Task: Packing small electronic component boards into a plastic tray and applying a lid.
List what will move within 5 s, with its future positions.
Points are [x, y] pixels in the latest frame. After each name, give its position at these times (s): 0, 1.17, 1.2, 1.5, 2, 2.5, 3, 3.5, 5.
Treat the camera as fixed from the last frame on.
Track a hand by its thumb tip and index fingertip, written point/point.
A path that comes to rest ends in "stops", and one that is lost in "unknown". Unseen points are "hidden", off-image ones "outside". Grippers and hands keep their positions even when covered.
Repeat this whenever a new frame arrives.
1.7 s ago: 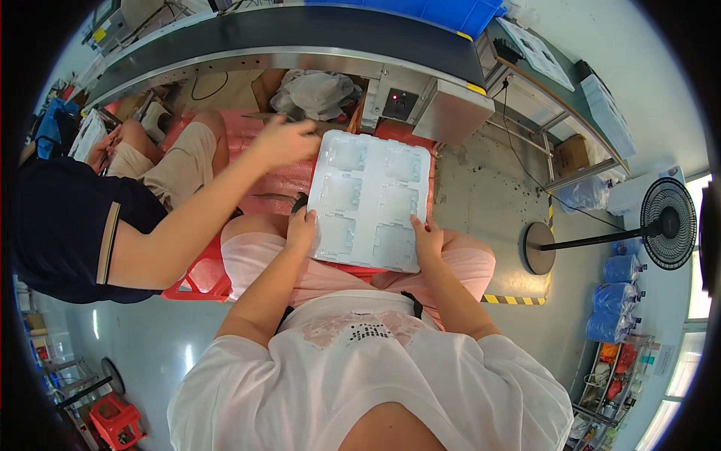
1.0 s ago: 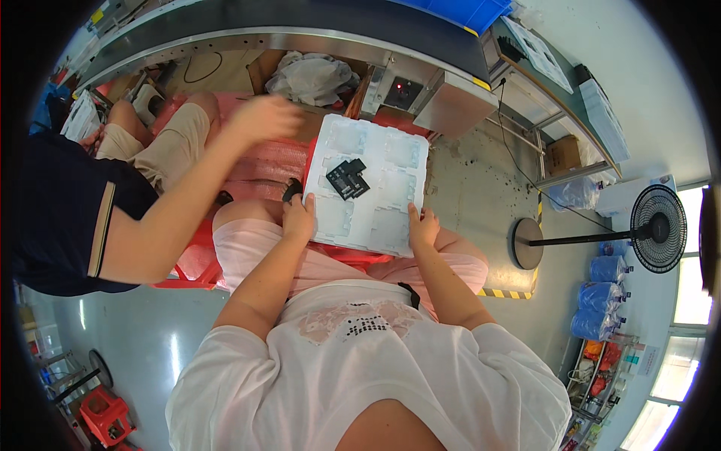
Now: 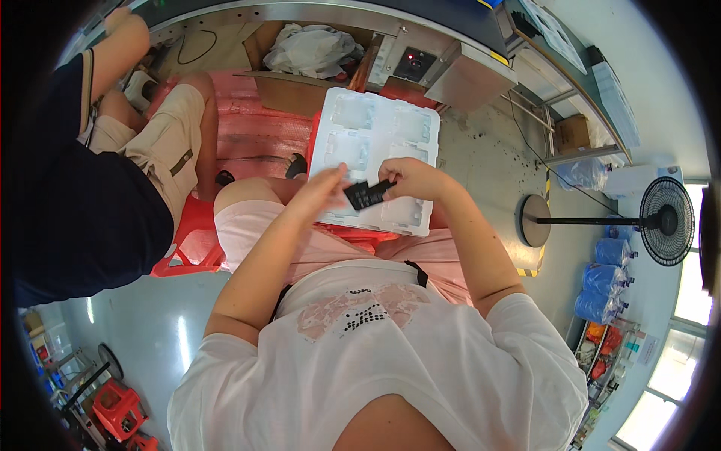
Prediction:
black L-shaped component: hidden [362, 207] [363, 207] [364, 208] [366, 185] [362, 120] [358, 113] stops
black L-shaped component: hidden hidden hidden hidden hidden [330, 172] [333, 163] [349, 147] [346, 155]
left hand: [343, 169]/[347, 173] [357, 195]/[370, 200] [357, 197]/[370, 201] [358, 198]/[371, 203] [357, 179]/[372, 180] [322, 164]/[338, 165] [330, 160]/[341, 161] [349, 160]/[343, 135] [333, 163]/[319, 163]
right hand: [386, 196]/[383, 182] [418, 129]/[414, 122] [420, 124]/[416, 117] [415, 130]/[417, 113] [388, 148]/[391, 138] [363, 99]/[364, 99] [354, 133]/[352, 120] [375, 134]/[375, 120] outside

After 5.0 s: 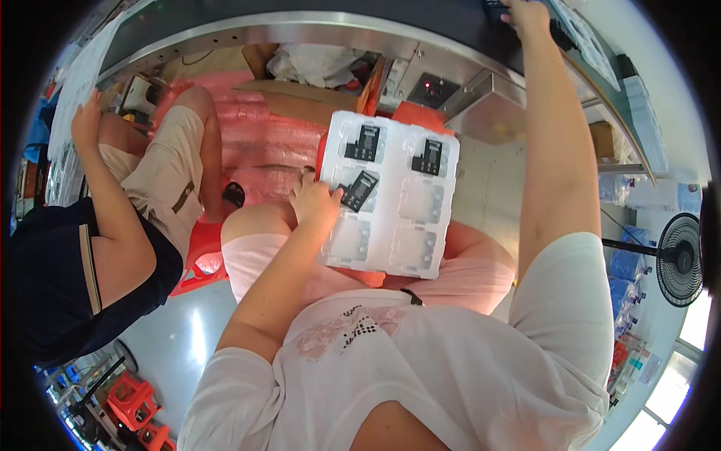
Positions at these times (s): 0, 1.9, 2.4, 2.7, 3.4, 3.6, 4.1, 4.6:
white plastic tray: [77, 96] [77, 96] [77, 96] [77, 96] [77, 96] [403, 36] [361, 196] [387, 193]
black L-shaped component: [496, 8] [426, 204] [426, 204] [426, 204] [426, 204] [426, 204] hidden hidden
black L-shaped component: hidden [516, 133] [413, 247] [414, 240] [415, 241] [415, 241] hidden hidden
black L-shaped component: hidden hidden [358, 215] [344, 231] [349, 231] [349, 231] hidden hidden
left hand: [345, 194]/[331, 192] outside [351, 205]/[345, 195] [341, 235]/[332, 226] [364, 102]/[365, 107] [362, 39]/[388, 50] [287, 169]/[299, 169] [329, 161]/[323, 163]
right hand: [514, 1]/[523, 5] [532, 137]/[537, 119] [415, 255]/[417, 234] [409, 273]/[410, 247] [410, 274]/[412, 245] [409, 275]/[411, 246] [453, 234]/[441, 224] [439, 198]/[451, 195]

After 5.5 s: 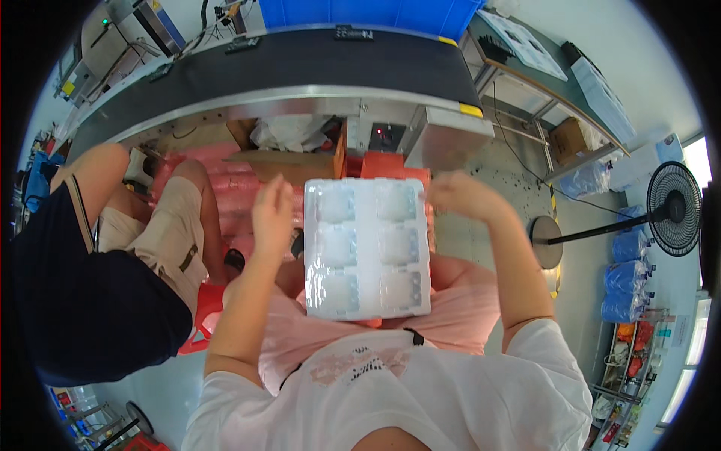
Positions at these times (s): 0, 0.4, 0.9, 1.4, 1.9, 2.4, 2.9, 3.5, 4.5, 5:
black L-shaped component: [354, 33] [390, 42] [404, 78] [399, 205] stops
black L-shaped component: [242, 44] [287, 42] [296, 55] [322, 173] [336, 204] stops
black L-shaped component: [160, 71] [160, 71] [160, 71] [160, 71] [247, 41] [328, 32] [389, 36] [423, 92] [400, 243] [402, 244]
black L-shaped component: hidden hidden hidden [202, 67] [202, 67] [202, 67] [202, 67] [312, 34] [327, 234] [339, 247]
left hand: [287, 189]/[281, 180] [282, 35]/[282, 18] [293, 47]/[280, 39] [305, 177]/[304, 164] [329, 211]/[316, 199] [342, 215]/[318, 197] [301, 71]/[295, 67] [301, 37]/[297, 20] [318, 234]/[313, 223] [331, 253]/[320, 240]
right hand: [425, 196]/[434, 199] [396, 39]/[421, 41] [412, 79]/[412, 60] [406, 200]/[402, 184] [387, 231]/[394, 210] [388, 229]/[394, 207] [413, 37]/[424, 32] [424, 99]/[429, 79] [391, 273]/[395, 250] [397, 274]/[399, 249]

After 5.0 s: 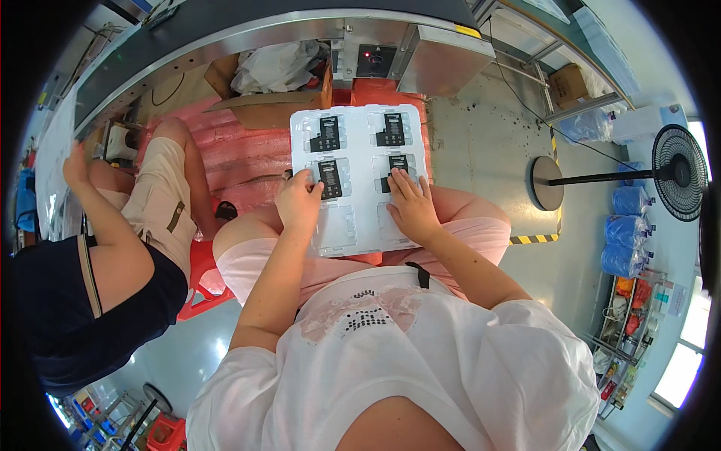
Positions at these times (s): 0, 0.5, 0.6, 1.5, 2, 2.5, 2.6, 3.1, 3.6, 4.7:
white plastic tray: [56, 169] [56, 169] [56, 169] [56, 169] [56, 169] [56, 169] [56, 169] [56, 169] [248, 46] [364, 186]
black L-shaped component: [161, 16] [161, 16] [161, 16] [291, 170] [331, 216] [333, 224] [334, 222] [333, 223] [333, 220] hidden
left hand: [320, 188]/[308, 175] [310, 170]/[280, 151] [292, 141]/[273, 123] unknown
right hand: [392, 205]/[392, 179] [401, 38]/[398, 19] outside outside [405, 213]/[401, 201] [399, 232]/[392, 212] [400, 227]/[391, 210] [402, 212]/[395, 195] [400, 243]/[397, 220] [416, 205]/[433, 187]

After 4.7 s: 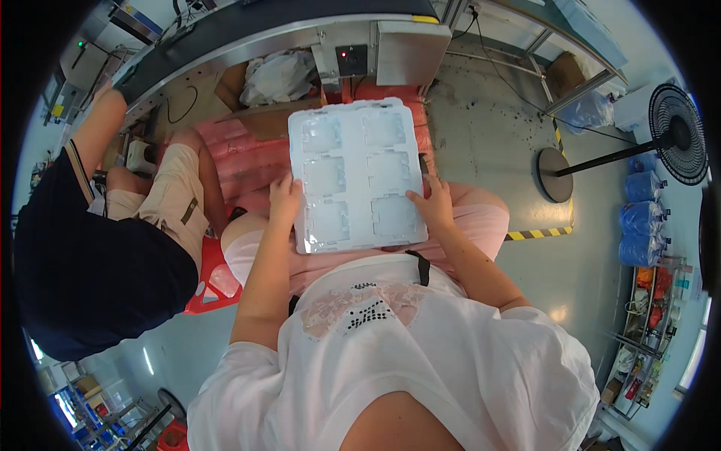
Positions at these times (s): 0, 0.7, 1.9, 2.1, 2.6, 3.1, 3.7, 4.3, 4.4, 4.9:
black L-shaped component: hidden outside outside [365, 74] [370, 124] stops
black L-shaped component: hidden [226, 11] outside [308, 2] [305, 127] [320, 140] [319, 142] [318, 141] [318, 140] [317, 134]
black L-shaped component: hidden [227, 7] [227, 7] [227, 7] [227, 7] [227, 7] [227, 7] [396, 8] [388, 112] [388, 164]
left hand: [294, 179]/[289, 173] [297, 183]/[294, 195] outside outside [301, 132]/[302, 134] [311, 147]/[287, 141] [313, 150]/[289, 145] [322, 153]/[301, 153] [321, 154]/[300, 153] [386, 206]/[388, 179]
right hand: [409, 193]/[426, 175] [408, 188]/[418, 195] outside [385, 65]/[381, 58] [374, 130]/[368, 114] [380, 148]/[380, 129] outside [404, 6]/[407, 6] [394, 102]/[394, 92] [418, 31]/[428, 19]

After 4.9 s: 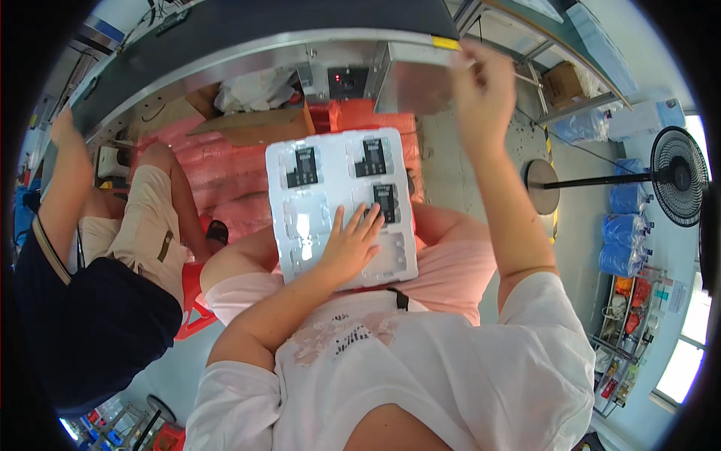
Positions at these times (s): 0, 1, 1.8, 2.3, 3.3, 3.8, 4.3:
white plastic tray: hidden [111, 121] [111, 121] [111, 121] [111, 121] [111, 121] [251, 107]
black L-shaped component: hidden [446, 36] [383, 257] stops
black L-shaped component: [172, 21] [172, 21] [253, 149] [291, 201] [309, 216] [317, 215] [317, 215]
black L-shaped component: hidden [139, 41] hidden hidden hidden outside [361, 208]
left hand: [379, 249]/[382, 220] [366, 125]/[368, 104] [274, 9]/outside [279, 206]/[277, 190] [312, 233]/[267, 198] [259, 141]/[249, 141] [174, 113]/[196, 92]
right hand: [444, 65]/[457, 48] [491, 46]/[483, 40] [390, 250]/[381, 238] [394, 255]/[386, 235] [405, 4]/outside outside [395, 189]/[396, 170]

